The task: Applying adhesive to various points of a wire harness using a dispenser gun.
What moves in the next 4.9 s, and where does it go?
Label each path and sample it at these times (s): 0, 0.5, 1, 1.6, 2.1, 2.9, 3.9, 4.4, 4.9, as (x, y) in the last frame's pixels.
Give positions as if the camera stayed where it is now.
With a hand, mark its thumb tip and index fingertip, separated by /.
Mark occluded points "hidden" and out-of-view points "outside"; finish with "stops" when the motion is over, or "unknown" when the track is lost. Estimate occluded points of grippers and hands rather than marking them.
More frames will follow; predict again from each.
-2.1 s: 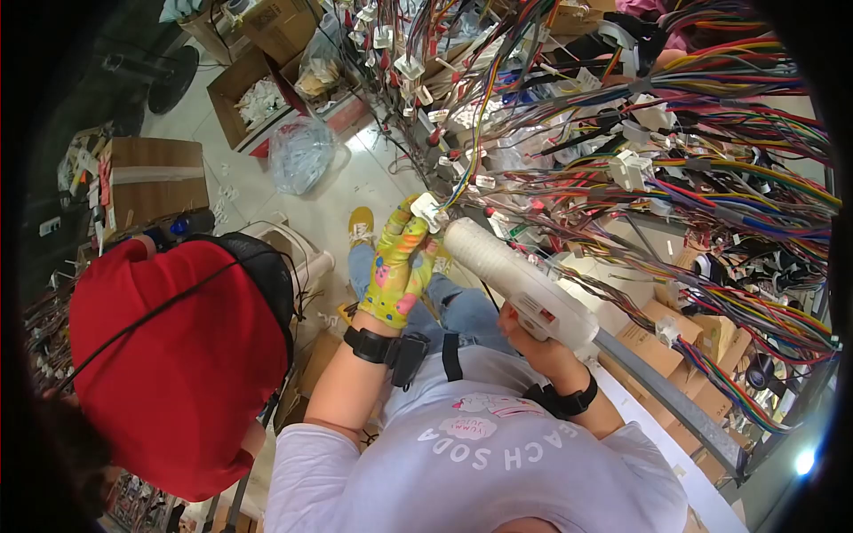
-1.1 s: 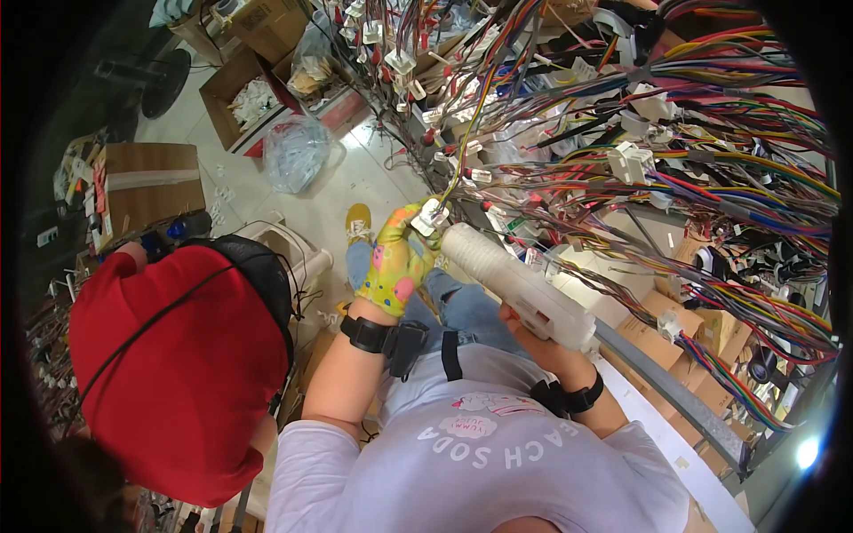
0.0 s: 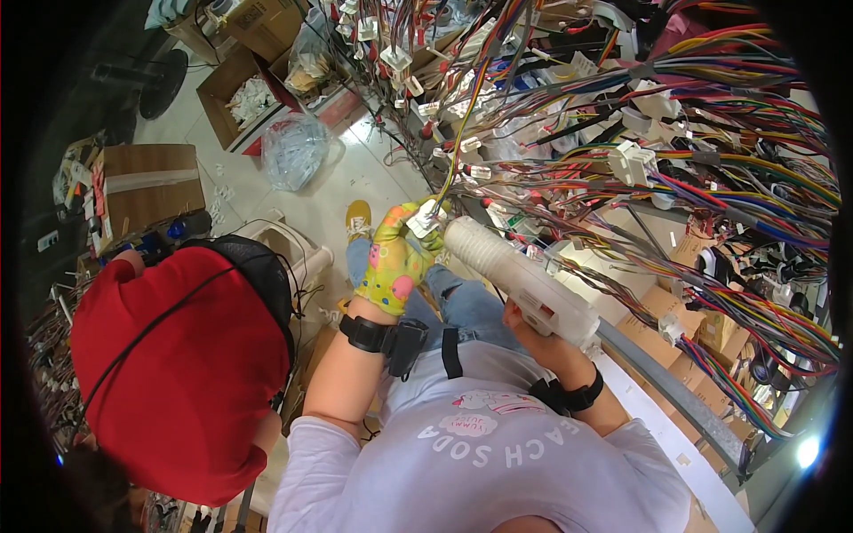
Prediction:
white hot glue gun: (524, 278) (524, 279) (519, 284) (516, 283) (519, 285) (523, 286) (530, 268) (548, 280) (553, 303)
white connector on yellow and purple wires: (425, 220) (423, 223) (424, 221) (428, 220) (425, 216) (426, 223) (429, 211) (440, 103) (465, 110)
left hand: (407, 206)/(424, 201) (401, 206)/(427, 207) (404, 205)/(429, 204) (410, 208)/(425, 201) (404, 207)/(409, 206) (404, 202)/(435, 208) (408, 192)/(436, 198) (414, 114)/(428, 103) (460, 130)/(464, 127)
right hand: (514, 314)/(509, 311) (513, 317)/(511, 313) (512, 320)/(507, 308) (507, 321)/(502, 303) (511, 321)/(506, 311) (513, 322)/(509, 308) (515, 313)/(512, 284) (529, 327)/(533, 291) (533, 345)/(542, 304)

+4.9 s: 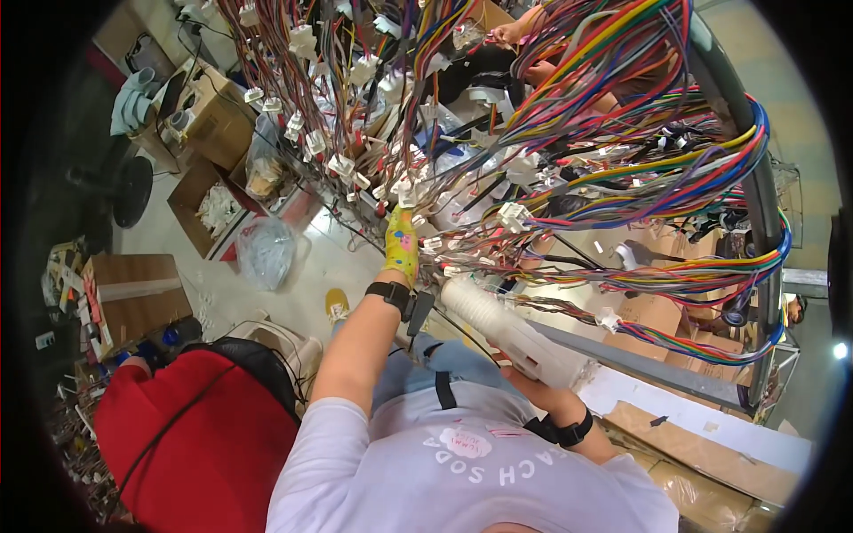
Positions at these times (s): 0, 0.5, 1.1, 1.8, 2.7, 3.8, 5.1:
white hot glue gun: (513, 333) (518, 335) (507, 338) (501, 368) (505, 358) (509, 330) (452, 266)
white connector on grey and purple wires: hidden hidden (399, 264) (393, 288) (343, 249) (373, 246) (385, 289)
left hand: (406, 210)/(410, 205) (427, 216)/(442, 216) (388, 273)/(395, 259) (381, 300)/(386, 284) (336, 260)/(336, 237) (359, 253)/(375, 233) (370, 297)/(390, 290)
right hand: (507, 373)/(503, 336) (514, 376)/(509, 339) (510, 378)/(503, 345) (516, 397)/(506, 370) (512, 386)/(507, 359) (504, 380)/(487, 329) (452, 334)/(432, 286)

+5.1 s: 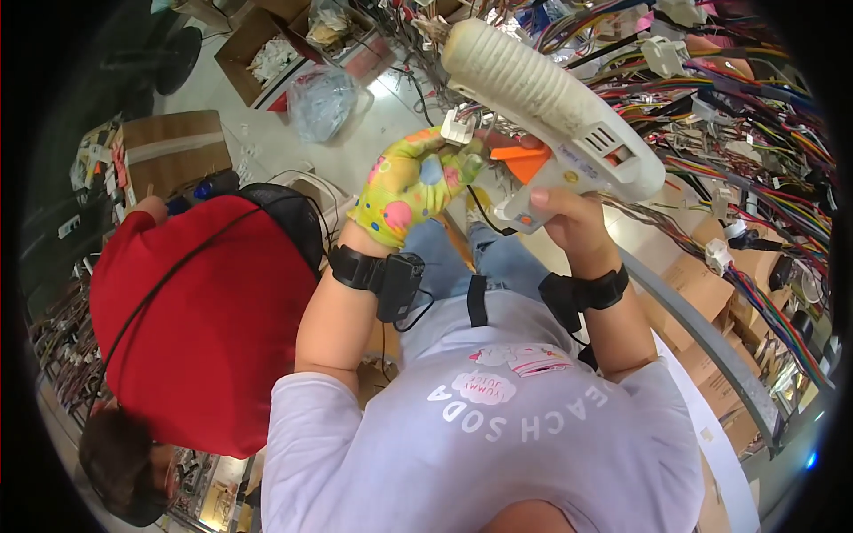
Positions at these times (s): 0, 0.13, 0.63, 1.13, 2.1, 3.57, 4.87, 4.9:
white hot glue gun: (557, 113) (558, 115) (562, 126) (587, 139) (562, 203) (585, 214) (559, 247) (561, 248)
left hand: (435, 132)/(464, 130) (438, 136)/(463, 132) (480, 145)/(486, 128) (488, 140)/(505, 143) (464, 206)/(488, 176) (495, 136)/(533, 139) (485, 166)/(509, 160) (482, 167)/(506, 162)
right hand: (537, 198)/(523, 133) (538, 199)/(526, 131) (538, 203)/(533, 160) (559, 213)/(557, 158) (543, 271)/(534, 217) (503, 327)/(520, 258) (523, 298)/(519, 284) (521, 304)/(519, 286)

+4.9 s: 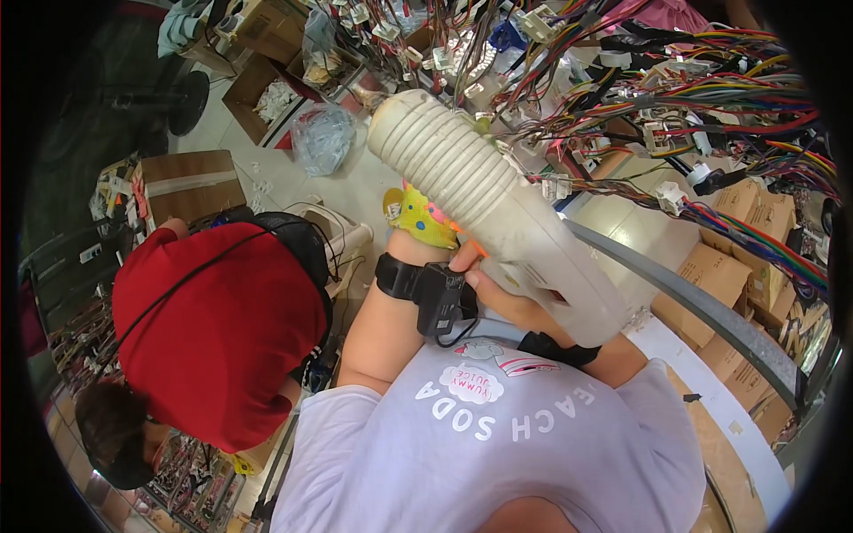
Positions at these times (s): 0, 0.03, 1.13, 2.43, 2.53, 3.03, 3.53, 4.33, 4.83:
white hot glue gun: (504, 220) (504, 220) (523, 185) (529, 187) (526, 190) (540, 188) (531, 195) (541, 198) (539, 195)
left hand: (431, 162)/(451, 153) (430, 163)/(450, 155) (428, 127)/(455, 123) (463, 145)/(446, 126) (460, 141)/(448, 126) (469, 132)/(457, 117) (454, 141)/(454, 136) (458, 129)/(442, 112) (458, 123)/(447, 112)
right hand: (477, 273)/(468, 258) (475, 278)/(466, 259) (472, 267)/(468, 244) (478, 263)/(472, 240) (480, 263)/(473, 244) (477, 266)/(475, 242) (484, 258)/(477, 241) (474, 266)/(477, 243) (482, 255)/(480, 239)

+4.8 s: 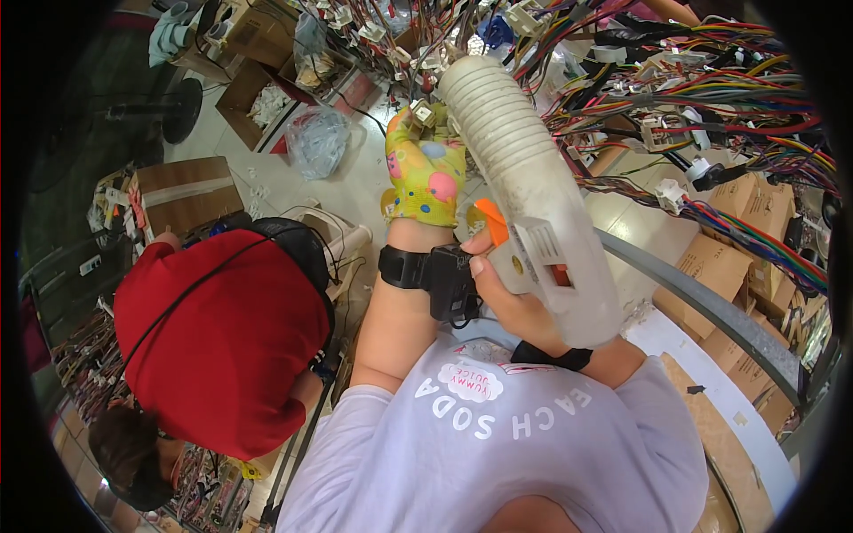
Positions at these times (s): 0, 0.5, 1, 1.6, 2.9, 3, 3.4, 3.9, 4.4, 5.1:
white hot glue gun: (536, 197) (552, 185) (563, 183) (561, 180) (590, 161) (589, 165) (594, 130) (454, 84) (366, 44) (418, 15)
white connector on grey and purple wires: (422, 113) (427, 111) (436, 113) (438, 109) (383, 82) (385, 79) (385, 63) hidden hidden hidden
left hand: (451, 126)/(440, 115) (446, 122)/(439, 111) (429, 113)/(448, 112) (420, 107)/(438, 106) (363, 85)/(383, 69) (368, 83)/(387, 68) (373, 65)/(390, 54) (450, 74)/(457, 70) (418, 88)/(421, 80) (452, 93)/(441, 77)
right hand: (480, 261)/(477, 244) (480, 263)/(479, 238) (486, 250)/(488, 219) (484, 255)/(487, 227) (507, 231)/(506, 187) (511, 227)/(511, 179) (512, 204)/(507, 177) (494, 187)/(470, 176) (423, 114)/(388, 95) (467, 98)/(455, 64)

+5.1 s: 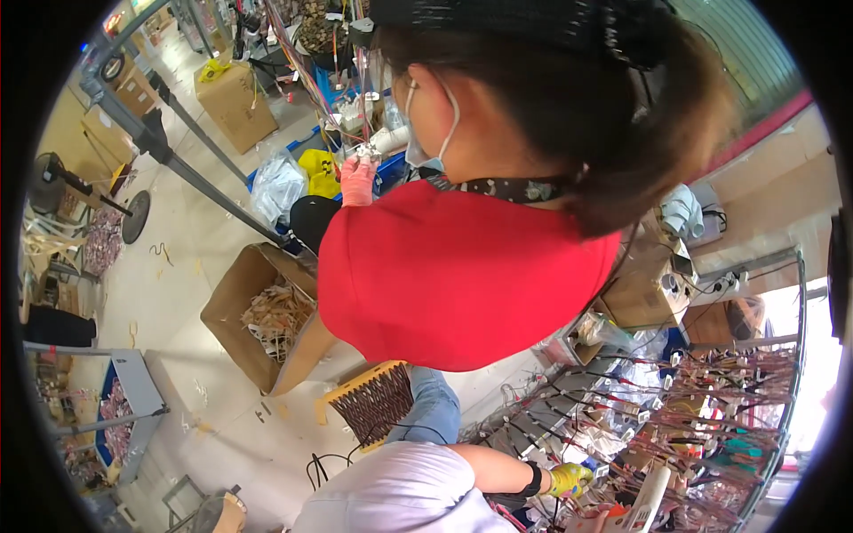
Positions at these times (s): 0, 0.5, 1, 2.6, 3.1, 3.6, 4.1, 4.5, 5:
white hot glue gun: (646, 502) outside outside outside stops
left hand: (582, 490)/(591, 482) (566, 486)/(574, 482) (564, 482)/(567, 481) (563, 485)/(568, 481) (566, 486)/(569, 482) (566, 485)/(570, 481) stops
right hand: (598, 521)/(614, 511) outside outside outside outside outside outside stops

